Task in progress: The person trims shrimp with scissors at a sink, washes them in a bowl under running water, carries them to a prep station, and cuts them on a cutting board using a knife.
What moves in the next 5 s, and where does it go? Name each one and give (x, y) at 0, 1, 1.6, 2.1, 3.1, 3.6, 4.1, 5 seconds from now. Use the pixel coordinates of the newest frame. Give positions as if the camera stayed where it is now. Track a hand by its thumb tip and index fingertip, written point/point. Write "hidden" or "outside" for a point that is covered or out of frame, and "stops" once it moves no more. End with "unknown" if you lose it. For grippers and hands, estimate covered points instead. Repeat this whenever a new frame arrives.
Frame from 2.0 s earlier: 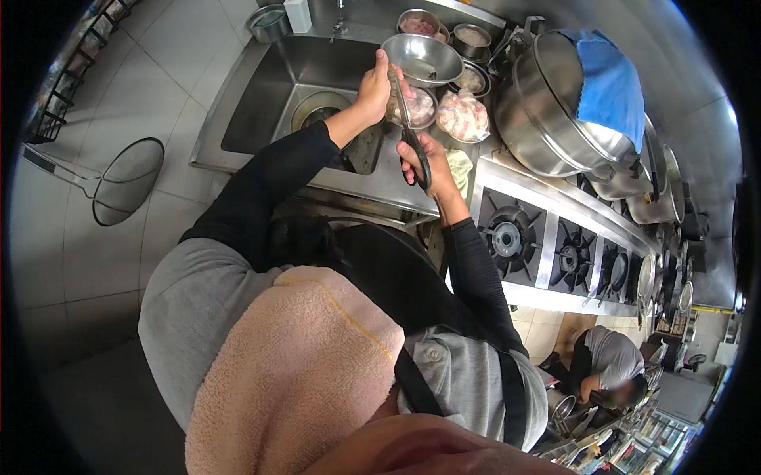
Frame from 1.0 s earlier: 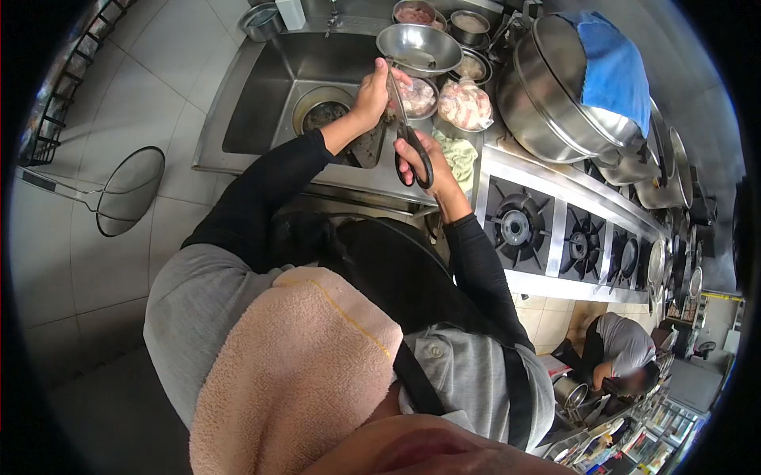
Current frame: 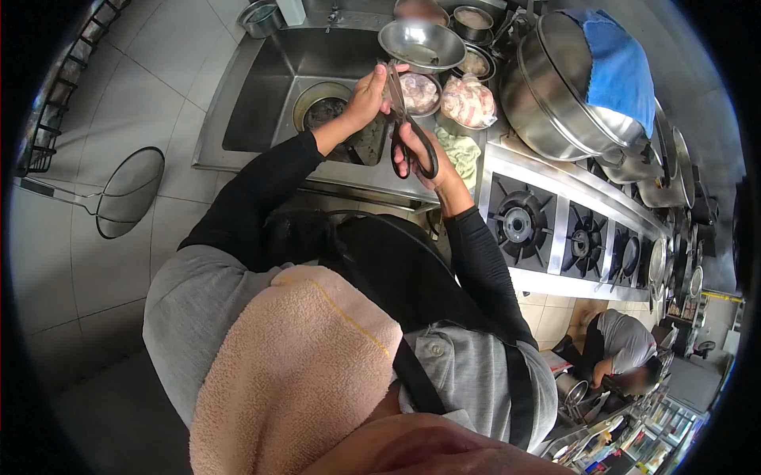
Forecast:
black-handled kitchen scissors: (404, 122) (362, 100) (344, 98) (439, 157) (400, 114) (374, 112) (389, 119) (401, 122)
raw shrimp: (388, 88) (347, 65) (339, 75) hidden hidden hidden hidden hidden
raw shrimp: (430, 59) (430, 59) (430, 59) (430, 59) (350, 52) (351, 69) (371, 73) (386, 86)
left hand: (378, 64)/(407, 67) (334, 48)/(365, 47) (330, 55)/(359, 57) (376, 38)/(379, 32) (341, 20)/(350, 32) (340, 31)/(351, 49) (360, 31)/(372, 49) (366, 38)/(388, 61)
right hand: (403, 124)/(394, 137) (351, 102)/(357, 119) (331, 97)/(339, 112) (425, 158)/(427, 165) (396, 124)/(397, 132) (371, 115)/(374, 129) (383, 128)/(390, 133) (388, 126)/(397, 131)

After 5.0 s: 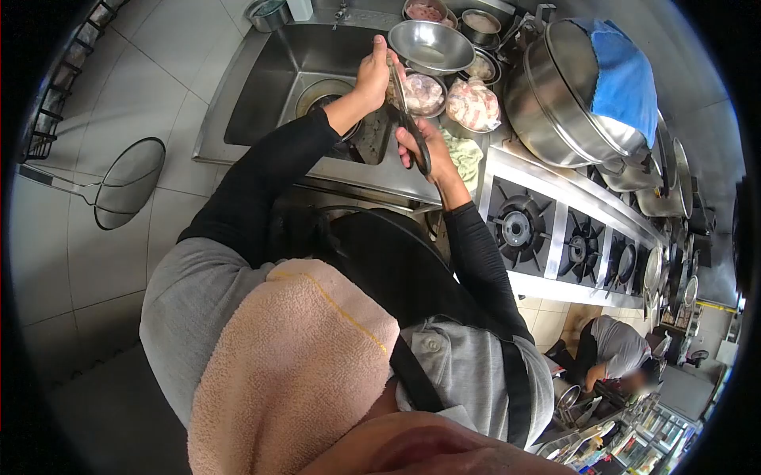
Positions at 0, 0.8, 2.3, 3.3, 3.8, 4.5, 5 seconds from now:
black-handled kitchen scissors: (408, 122) (404, 121) (395, 129) (507, 235) (493, 202) (456, 193) (465, 198)
empty steel mixing bowl: (430, 46) (430, 46) (430, 46) (389, 25) (347, 63) (360, 70) (318, 50)
raw shrimp: (394, 85) (391, 86) (376, 90) hidden hidden hidden hidden
left hand: (376, 37)/(397, 61) (378, 50)/(401, 75) (373, 77)/(395, 82) (358, 40)/(360, 41) (324, 48)/(327, 47) (350, 53)/(350, 53) (301, 37)/(320, 25)
right hand: (395, 127)/(404, 131) (394, 126)/(400, 135) (394, 122)/(390, 141) (508, 234)/(501, 238) (480, 187)/(478, 196) (434, 169)/(435, 181) (446, 189)/(467, 183)

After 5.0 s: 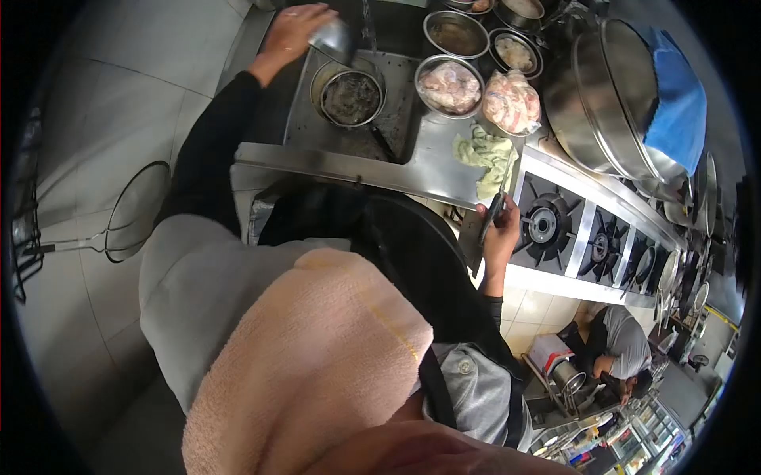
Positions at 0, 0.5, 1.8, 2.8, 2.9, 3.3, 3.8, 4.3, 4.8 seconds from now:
black-handled kitchen scissors: (497, 204) (514, 227) (477, 266) (471, 167) stops
empty steel mixing bowl: (332, 39) (274, 97) (296, 121) stops
steel bowl of shrimp: (352, 97) (352, 97) (354, 102) (338, 70) (338, 68) (347, 29) outside outside outside
left hand: (310, 23)/(332, 8) (249, 92)/(243, 74) (331, 93)/(329, 92) (303, 76)/(304, 71) (300, 73)/(304, 67) (361, 68)/(341, 13) (396, 28)/outside (400, 10)/outside outside
right hand: (479, 206)/(501, 198) (502, 232)/(518, 225) (467, 262)/(486, 258) (361, 89)/(361, 95) (357, 90)/(356, 88) (371, 57)/(382, 35) (387, 15)/outside (380, 2)/outside outside

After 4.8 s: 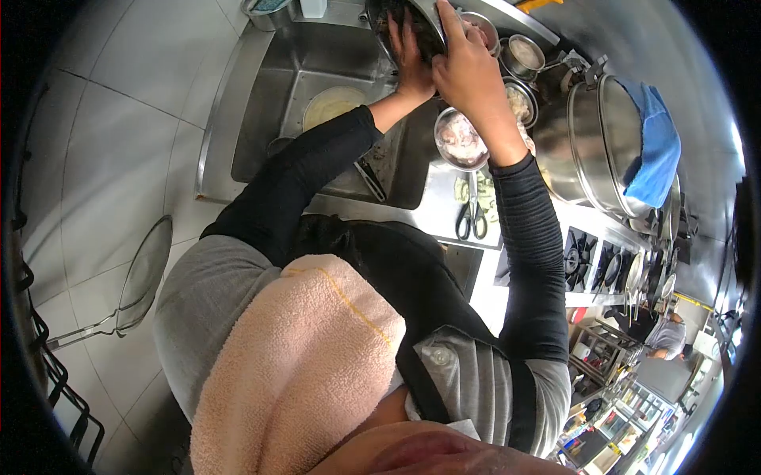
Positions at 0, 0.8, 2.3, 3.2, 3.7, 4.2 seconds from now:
empty steel mixing bowl: (279, 147) (279, 147) (326, 74) (558, 192) (583, 351) (521, 457)
steel bowl of shrimp: (408, 30) hidden (548, 298) (553, 377) (491, 439) (431, 473)

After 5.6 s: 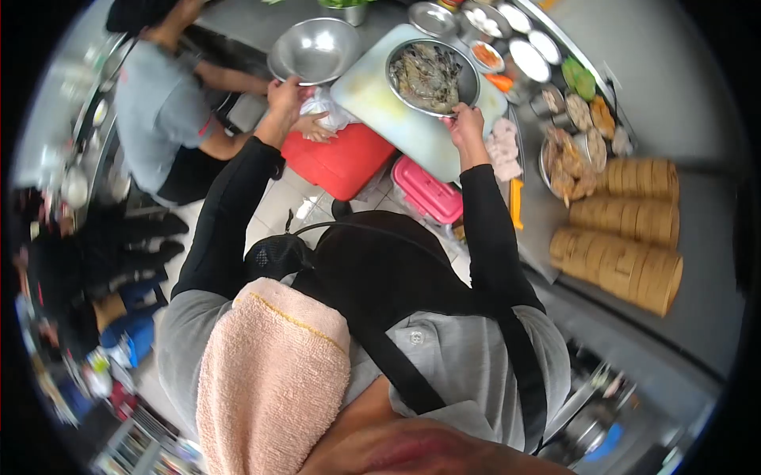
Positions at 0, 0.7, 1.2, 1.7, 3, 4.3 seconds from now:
empty steel mixing bowl: (314, 51) (303, 43) (261, 46) (254, 29) hidden (270, 19)
steel bowl of shrimp: (432, 77) (504, 164) (380, 34) (347, 20) stops
left hand: (299, 78)/(292, 79) (291, 67)/(286, 63) (254, 67)/(250, 66) (254, 45)/(242, 51) (293, 177)/(306, 172) (329, 146)/(327, 151)
right hand: (454, 108)/(461, 105) (516, 204)/(523, 200) (410, 55)/(418, 54) (365, 40)/(376, 40) (381, 79)/(392, 79) (381, 77)/(392, 75)

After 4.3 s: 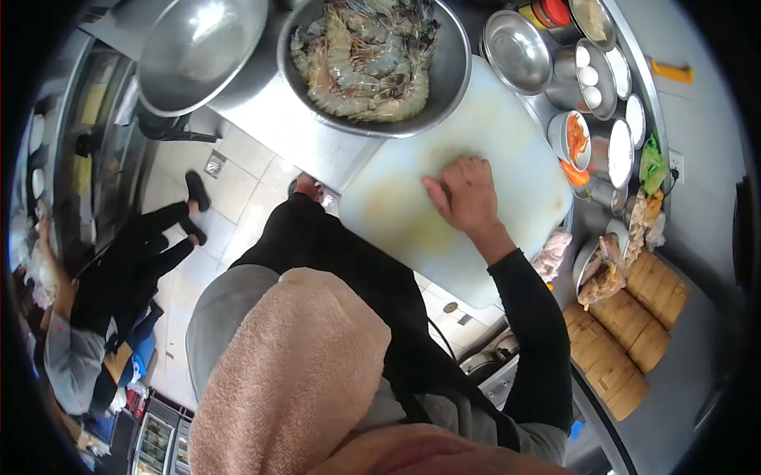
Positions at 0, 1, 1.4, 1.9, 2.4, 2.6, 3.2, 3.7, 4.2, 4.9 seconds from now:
raw shrimp: hidden hidden hidden hidden (509, 206) (486, 210) (495, 243) (492, 212) (482, 208) (473, 206)
orange-handled kitchen knife: (544, 292) (544, 292) (544, 292) (546, 291) (552, 300) (532, 309) (479, 292) (489, 272) (464, 281) (477, 280)
left hand: (322, 176)/(319, 181) (364, 64)/(368, 65) (239, 213)/(233, 195) (429, 144)/(396, 96) (523, 205)/(526, 168) (464, 226)/(462, 203) (470, 257)/(483, 246) (472, 232)/(488, 219) (464, 232)/(476, 210) (455, 232)/(473, 210)
right hand: (428, 182)/(447, 182) (492, 347)/(489, 345) (477, 346)/(474, 348) (537, 315)/(548, 312) (538, 329)/(548, 320) (522, 346)/(520, 339) (484, 332)/(485, 318) (499, 311)/(504, 294) (472, 318)/(480, 300) (485, 319)/(494, 302)

